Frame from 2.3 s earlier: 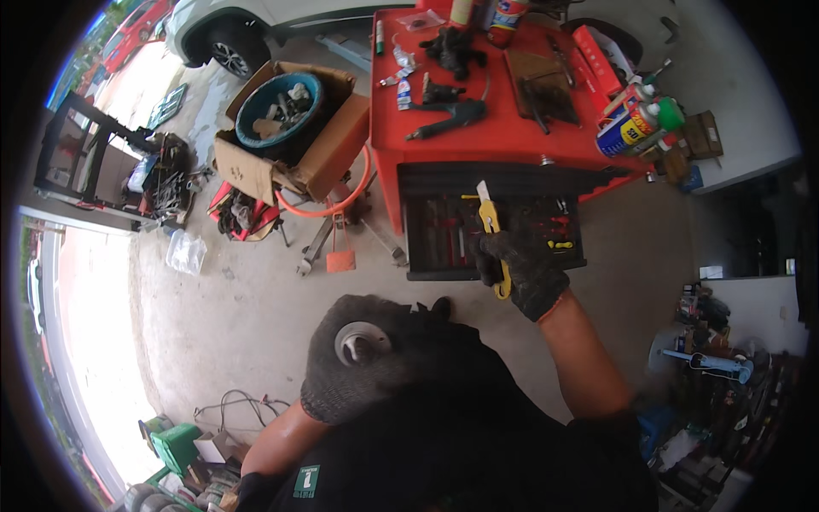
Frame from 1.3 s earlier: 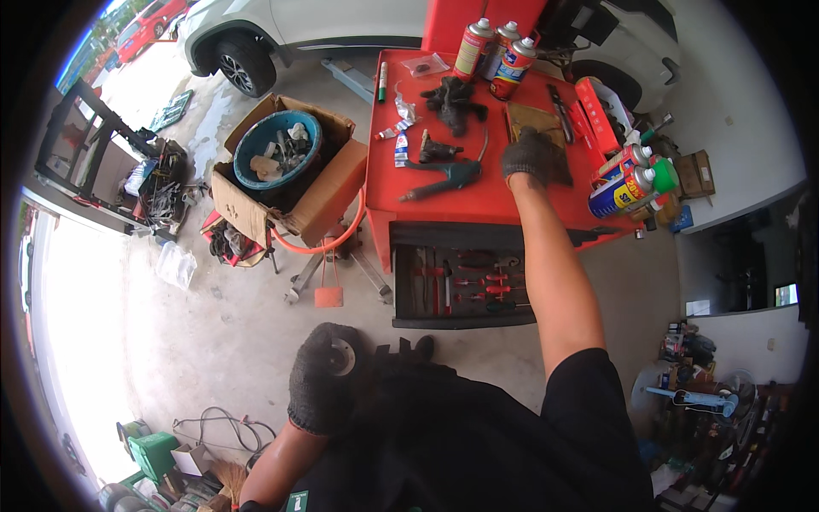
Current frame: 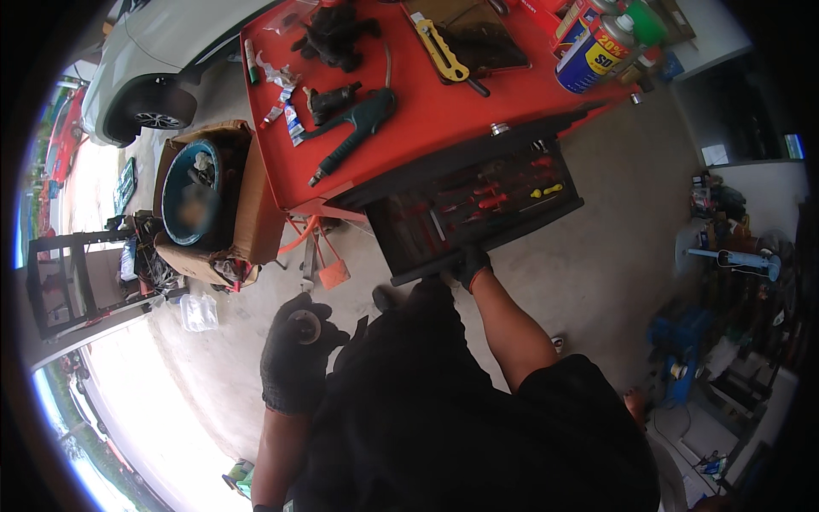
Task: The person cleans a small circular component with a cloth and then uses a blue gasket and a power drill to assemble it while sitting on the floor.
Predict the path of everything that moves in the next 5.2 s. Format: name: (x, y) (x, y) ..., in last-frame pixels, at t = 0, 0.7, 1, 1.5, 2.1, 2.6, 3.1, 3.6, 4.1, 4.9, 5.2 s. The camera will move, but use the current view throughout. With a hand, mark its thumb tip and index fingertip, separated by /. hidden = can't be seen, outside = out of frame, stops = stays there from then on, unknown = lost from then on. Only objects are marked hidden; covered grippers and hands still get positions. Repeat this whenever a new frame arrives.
black tool cart drawer: (473, 211) (463, 195) (476, 185) stops
round metal component: (303, 328) (287, 323) (281, 321) (258, 330) (298, 329) (273, 353) (315, 300) (410, 143) (402, 157) (399, 163) (411, 152)
left hand: (336, 335)/(315, 300) (289, 330)/(293, 307) (281, 318)/(274, 290) (255, 354)/(268, 294) (314, 345)/(298, 301) (300, 358)/(282, 329) (334, 321)/(331, 290) (439, 148)/(419, 126) (426, 159)/(404, 142) (418, 163)/(396, 147) (433, 157)/(413, 135)
right hand: (459, 241)/(455, 239) (439, 221)/(437, 222) (437, 241)/(437, 245) (373, 283)/(373, 271) (297, 335)/(303, 326) (274, 357)/(268, 344) (491, 280)/(492, 265) outside outside outside outside

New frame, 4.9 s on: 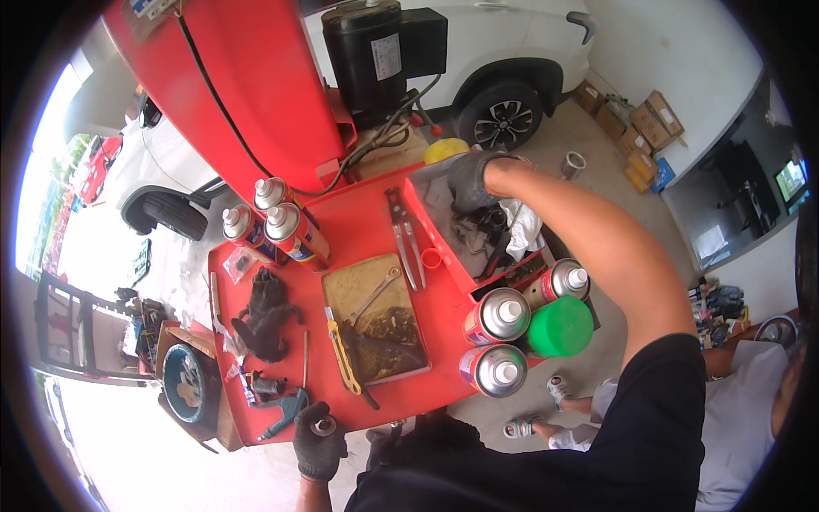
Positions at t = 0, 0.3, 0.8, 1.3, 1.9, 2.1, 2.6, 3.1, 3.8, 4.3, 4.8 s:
round metal component: (324, 426) (328, 426) (258, 484) outside (129, 486) (113, 461) (89, 395) (79, 312) (82, 258) hidden hidden
blue gasket ring: hidden hidden hidden outside (127, 484) hidden hidden hidden hidden (83, 246) (78, 247)
small metal drill bit: hidden hidden outside outside (130, 473) (116, 451) (97, 392) (87, 302) (82, 250) (84, 239) (80, 242)
left hand: (337, 428)/(323, 410) (345, 430)/(331, 411) (279, 497)/(252, 466) outside (126, 488)/(127, 476) (109, 462)/(111, 450) (87, 392)/(90, 386) (79, 308)/(81, 303) (81, 256)/(84, 253) (83, 241)/(86, 240) (79, 242)/(81, 243)
right hand: (469, 203)/(474, 196) (483, 190)/(484, 183) outside outside (131, 473)/(127, 469) (117, 451)/(113, 447) (97, 393)/(95, 389) (88, 302)/(86, 297) (82, 249)/(82, 247) (84, 236)/(85, 235) (80, 239)/(82, 240)

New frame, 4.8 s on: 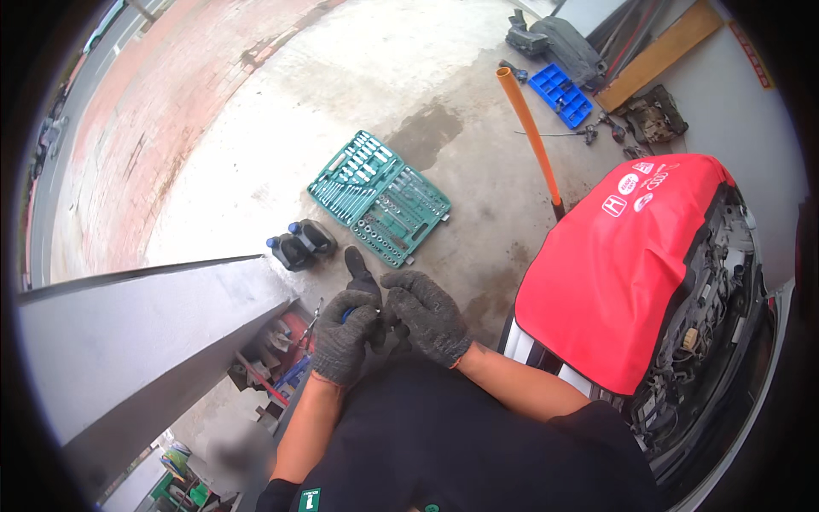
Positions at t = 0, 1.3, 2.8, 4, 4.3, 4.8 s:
round metal component: hidden outside (529, 77) (548, 85) (543, 87) (536, 90)
small metal drill bit: (380, 311) hidden hidden (553, 89) (547, 91) (542, 96)
blue cordless drill: (514, 72) (514, 72) (530, 101) (533, 112) (529, 109) (524, 113)
left hand: (373, 305)/(376, 302) outside (535, 81)/(532, 84) (554, 85)/(553, 90) (549, 89)/(547, 92) (543, 92)/(541, 96)
right hand: (395, 294)/(388, 281) (524, 18)/(522, 22) (532, 89)/(529, 96) (533, 98)/(533, 100) (529, 96)/(533, 100) (525, 100)/(525, 102)

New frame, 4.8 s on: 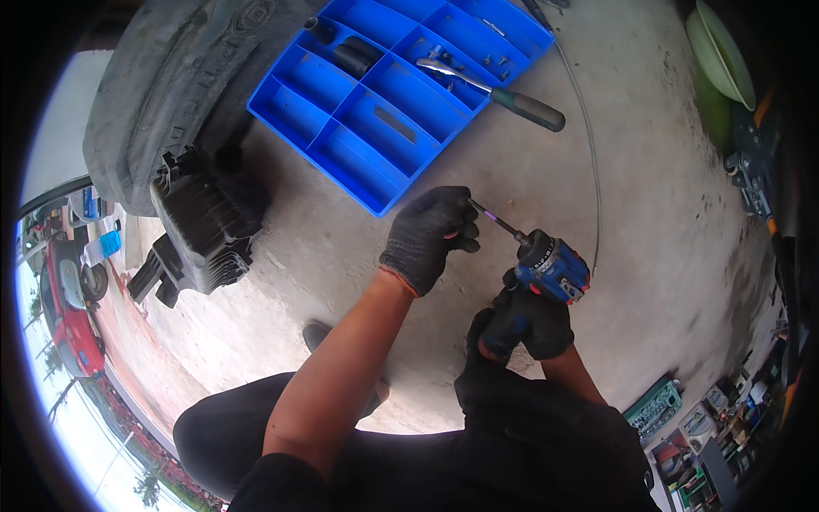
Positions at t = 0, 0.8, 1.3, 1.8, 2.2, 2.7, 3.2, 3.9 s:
round metal component: (452, 230) (441, 221) (449, 228) (497, 255) (501, 249) (496, 247) (506, 254) (449, 230)
blue gasket ring: hidden hidden hidden hidden hidden (487, 240) (438, 212) (439, 209)
small metal drill bit: (473, 202) (483, 187) (469, 211) (450, 178) (473, 168) (456, 170) (463, 171) (459, 221)
blue cordless drill: (550, 270) (564, 263) (553, 276) (542, 245) (547, 244) (542, 245) (551, 247) (568, 287)
left hand: (455, 200)/(464, 194) (430, 210)/(451, 202) (438, 221)/(448, 214) (489, 256)/(490, 228) (488, 253)/(494, 225) (487, 257)/(486, 229) (437, 219)/(417, 220) (448, 213)/(467, 224)
right hand: (521, 292)/(517, 275) (533, 285)/(531, 269) (521, 300)/(526, 282) (516, 273)/(507, 249) (518, 260)/(507, 247) (502, 269)/(503, 252) (516, 270)/(512, 244) (531, 314)/(532, 285)

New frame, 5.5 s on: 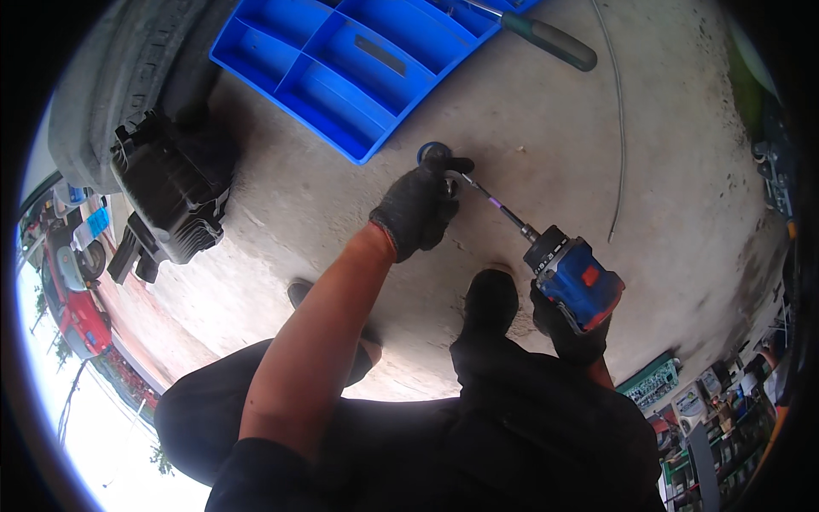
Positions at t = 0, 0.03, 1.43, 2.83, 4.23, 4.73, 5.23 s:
round metal component: (449, 186) (453, 187) hidden hidden hidden hidden (456, 206)
small metal drill bit: (467, 178) (471, 179) (493, 188) (497, 192) (474, 204) stops
blue cordless drill: (575, 279) (575, 278) (561, 276) (576, 278) (545, 277) (550, 259) (543, 253)
left hand: (444, 155)/(468, 170) (450, 159)/(472, 173) (485, 197)/(485, 175) (485, 197)/(459, 186) (456, 204)/(454, 189) (460, 207)/(458, 186) (448, 211)/(458, 182)
right hand: (534, 301)/(549, 286) (535, 301)/(550, 286) (538, 294)/(555, 283) (548, 294)/(566, 284) (523, 308)/(547, 268) (530, 291)/(555, 255) (529, 280)/(550, 247)

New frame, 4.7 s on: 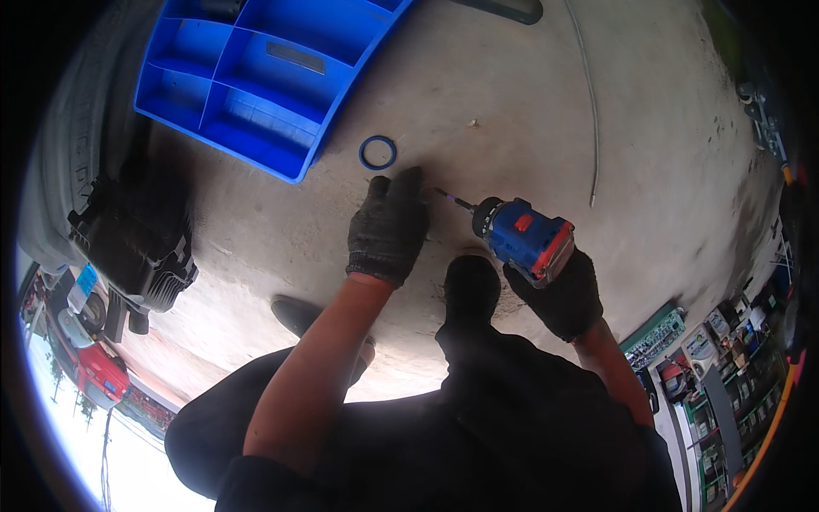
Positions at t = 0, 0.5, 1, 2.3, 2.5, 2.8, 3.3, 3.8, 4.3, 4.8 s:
round metal component: hidden (416, 196) (405, 192) (395, 192) (402, 198) (404, 202) (404, 198) (404, 206) (404, 201) (413, 206)
small metal drill bit: (439, 191) (437, 193) hidden (418, 199) (422, 199) (427, 200) (424, 196) (434, 187) (445, 177) (437, 185)
blue cordless drill: (525, 239) (516, 234) (501, 259) (505, 270) (501, 271) (507, 266) (508, 256) (500, 255) (561, 260) (548, 261)
left hand: (419, 196)/(413, 175) (408, 204)/(413, 169) (423, 193)/(401, 187) (396, 195)/(404, 196) (407, 202)/(414, 209) (412, 204)/(409, 208) (413, 208)/(390, 195) (417, 210)/(398, 195) (409, 223)/(398, 189) (418, 214)/(403, 194)
right hand: (507, 277)/(531, 234) (503, 267)/(524, 226) (491, 294)/(511, 244) (490, 309)/(513, 254) (489, 310)/(511, 256) (495, 302)/(513, 253) (499, 285)/(516, 249) (492, 290)/(507, 245) (530, 287)/(552, 253) (522, 285)/(533, 263)

